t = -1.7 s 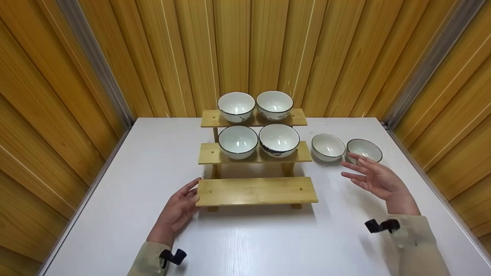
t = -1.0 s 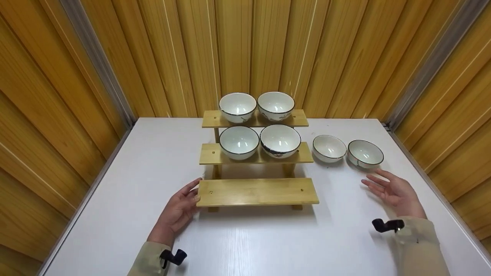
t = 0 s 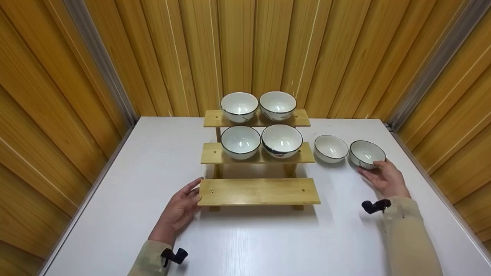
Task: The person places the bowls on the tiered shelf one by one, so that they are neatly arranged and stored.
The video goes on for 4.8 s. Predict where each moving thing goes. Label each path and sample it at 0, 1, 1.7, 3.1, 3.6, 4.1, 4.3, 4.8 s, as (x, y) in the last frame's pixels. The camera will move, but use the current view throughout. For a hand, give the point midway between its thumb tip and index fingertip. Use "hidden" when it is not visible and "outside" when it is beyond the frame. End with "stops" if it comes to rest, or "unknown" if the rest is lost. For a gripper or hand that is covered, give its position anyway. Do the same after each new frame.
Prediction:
white ceramic bowl with dark rim: (367, 155) (370, 158) (339, 170) (247, 184) stops
right hand: (380, 161) (387, 163) (359, 172) (265, 180) (262, 180) (264, 179) (267, 179) (287, 178)

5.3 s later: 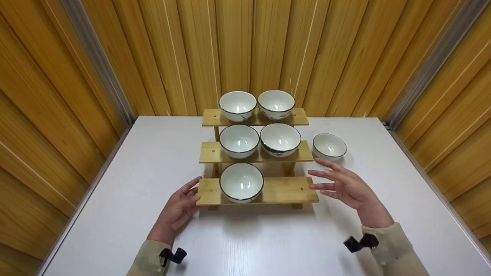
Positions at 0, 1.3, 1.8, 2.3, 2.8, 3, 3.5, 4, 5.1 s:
white ceramic bowl with patterned rim: (329, 147) (329, 147) (330, 147) (332, 150) (338, 154) (342, 156) (337, 166) (310, 176) (286, 181)
right hand: (324, 169) (345, 154) (343, 153) (346, 156) (354, 159) (358, 160) (355, 168) (327, 174) (305, 178)

